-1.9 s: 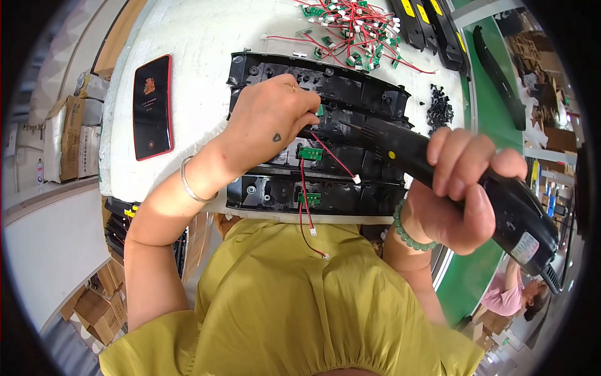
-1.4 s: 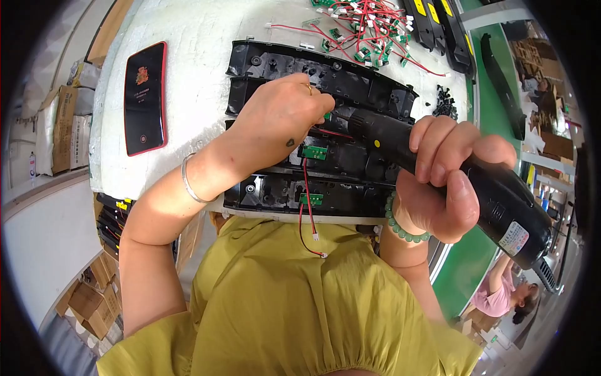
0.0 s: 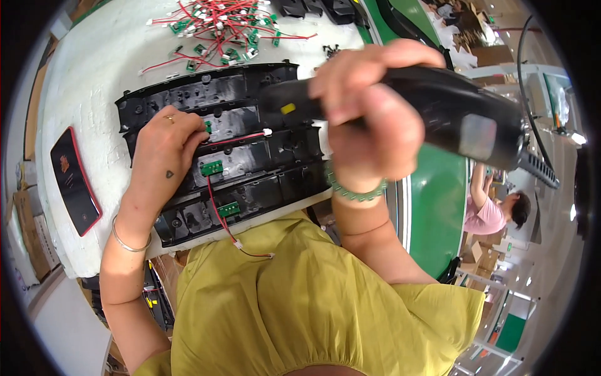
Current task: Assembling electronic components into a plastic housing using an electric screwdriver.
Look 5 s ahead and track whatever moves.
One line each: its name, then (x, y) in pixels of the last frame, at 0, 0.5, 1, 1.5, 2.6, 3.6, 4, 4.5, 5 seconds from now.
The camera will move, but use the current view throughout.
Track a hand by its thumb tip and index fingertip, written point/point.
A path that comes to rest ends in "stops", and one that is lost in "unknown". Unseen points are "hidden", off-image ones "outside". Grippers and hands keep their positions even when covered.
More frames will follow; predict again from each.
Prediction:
black electric screwdriver: (404, 108) (431, 124) (428, 125) (454, 154) (460, 173) (311, 148) (240, 129) (199, 139) (180, 144)
left hand: (202, 137)/(196, 131) (205, 135)/(205, 125) (280, 127)/(281, 114) (349, 116)/(351, 102) (345, 121)/(351, 114) (181, 135)/(176, 127) (189, 137)/(185, 127) (191, 136)/(183, 133) (191, 135)/(186, 127)
right hand: (375, 95)/(386, 42) (430, 107)/(437, 96) (425, 109)/(433, 98) (482, 161)/(493, 139) (492, 200)/(508, 177) (350, 163)/(351, 80) (230, 132)/(250, 45) (185, 147)/(201, 69) (161, 151)/(165, 89)

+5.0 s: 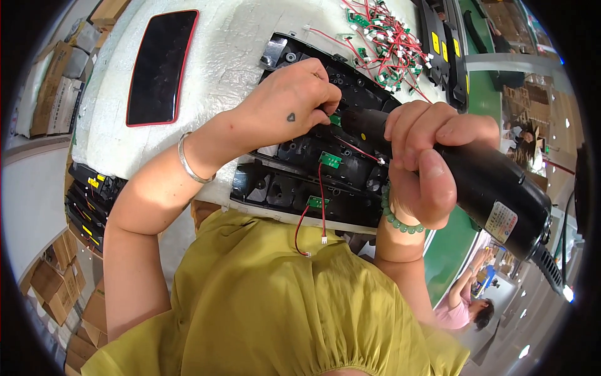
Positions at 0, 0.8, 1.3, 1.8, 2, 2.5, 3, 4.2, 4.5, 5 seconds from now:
black electric screwdriver: (451, 169) (466, 206) (449, 182) (438, 179) (441, 178) (484, 219) (480, 227) (482, 245) (482, 252) (485, 253)
left hand: (321, 116)/(325, 107) (338, 133)/(345, 119) (327, 129)/(347, 106) (325, 128)/(346, 107) (322, 127)/(345, 107) (323, 129)/(344, 110) (324, 129)/(346, 112) (429, 186)/(435, 178) (433, 187)/(436, 179) (435, 196)/(438, 188)
right hand: (427, 155)/(458, 127) (491, 257)/(527, 219) (456, 189)/(485, 154) (418, 187)/(446, 157) (415, 176)/(443, 151) (501, 230)/(522, 211) (486, 219)/(494, 213) (491, 252)/(505, 242) (491, 270)/(507, 259) (494, 276)/(507, 266)

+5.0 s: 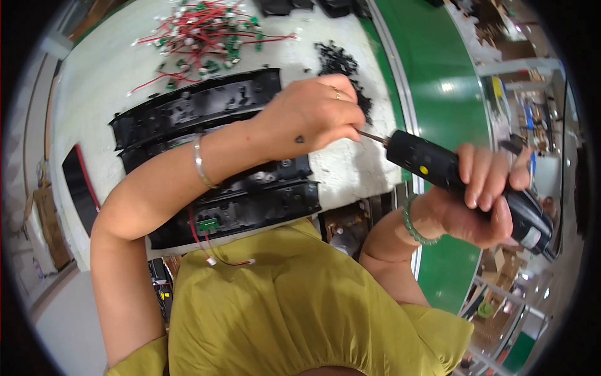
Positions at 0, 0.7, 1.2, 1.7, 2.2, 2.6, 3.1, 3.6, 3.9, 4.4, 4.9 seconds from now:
black electric screwdriver: (470, 180) (469, 184) (471, 185) (470, 179) (466, 180) (461, 183) (425, 160) (206, 80) (178, 76) (167, 82) (142, 93)
green circuit board with red wire: hidden hidden hidden outside outside outside (168, 96) (185, 105) stops
left hand: (356, 135)/(355, 123) (273, 51)/(273, 44) (228, 24)/(234, 23) outside outside outside (161, 88)/(163, 78) (175, 110)/(174, 107) (178, 113)/(176, 109) stops
right hand: (502, 214)/(520, 186) (491, 195)/(508, 171) (488, 195)/(506, 169) (487, 186)/(503, 159) (479, 179)/(496, 152) (478, 185)/(495, 155) (467, 180)/(487, 125) (186, 68)/outside (156, 75)/(169, 9) (151, 73)/(157, 13) (128, 99)/(124, 58)

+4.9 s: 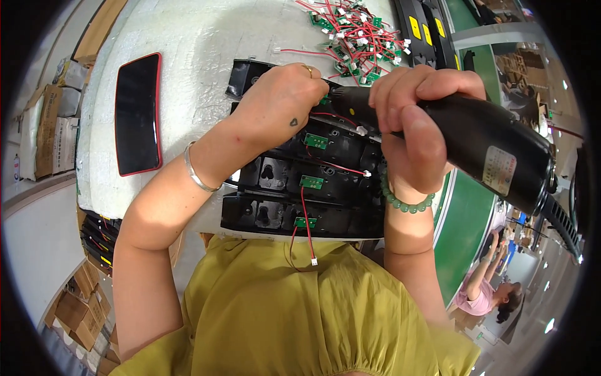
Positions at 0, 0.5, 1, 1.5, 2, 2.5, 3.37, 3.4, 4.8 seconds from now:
black electric screwdriver: (446, 132) (501, 163) (486, 203) (484, 220) (493, 259) (484, 275) (478, 273) (478, 273) (428, 76)
green circuit board with red wire: (325, 99) (314, 91) (320, 94) (317, 93) stops
left hand: (311, 98)/(315, 96) (304, 92)/(308, 87) (314, 84)/(320, 79) (370, 110)/(379, 106) (432, 193)/(432, 184) (423, 196)/(430, 190) (402, 195)/(406, 187) (403, 195)/(407, 185) (302, 90)/(300, 76)
right hand: (400, 99)/(432, 75) (492, 146)/(505, 119) (490, 191)/(496, 184) (491, 211)/(499, 204) (503, 278)/(517, 266) (491, 306)/(513, 297) (492, 318)/(517, 302) (491, 320)/(516, 304) (400, 55)/(418, 25)

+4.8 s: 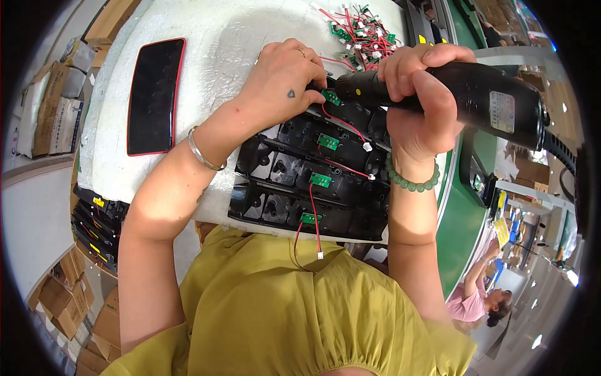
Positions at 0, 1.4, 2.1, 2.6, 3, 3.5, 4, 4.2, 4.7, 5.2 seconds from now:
black electric screwdriver: (441, 94) (467, 253) (469, 270) (458, 284) (464, 134) (440, 119) (441, 109) (475, 144) (455, 210) (431, 190)
left hand: (317, 95)/(316, 82) (377, 149)/(387, 141) (408, 212)/(416, 204) (382, 196)/(402, 189) (318, 74)/(327, 58) (324, 84)/(326, 72) (321, 79)/(328, 68) (319, 83)/(328, 63) (180, 83)/(139, 59) (79, 70)/(113, 39)
right hand: (420, 73)/(438, 49) (480, 256)/(491, 244) (492, 305)/(507, 293) (467, 326)/(493, 316) (471, 128)/(484, 93) (418, 97)/(439, 71) (401, 82)/(427, 61) (490, 138)/(499, 101) (467, 201)/(468, 191) (427, 188)/(444, 185)

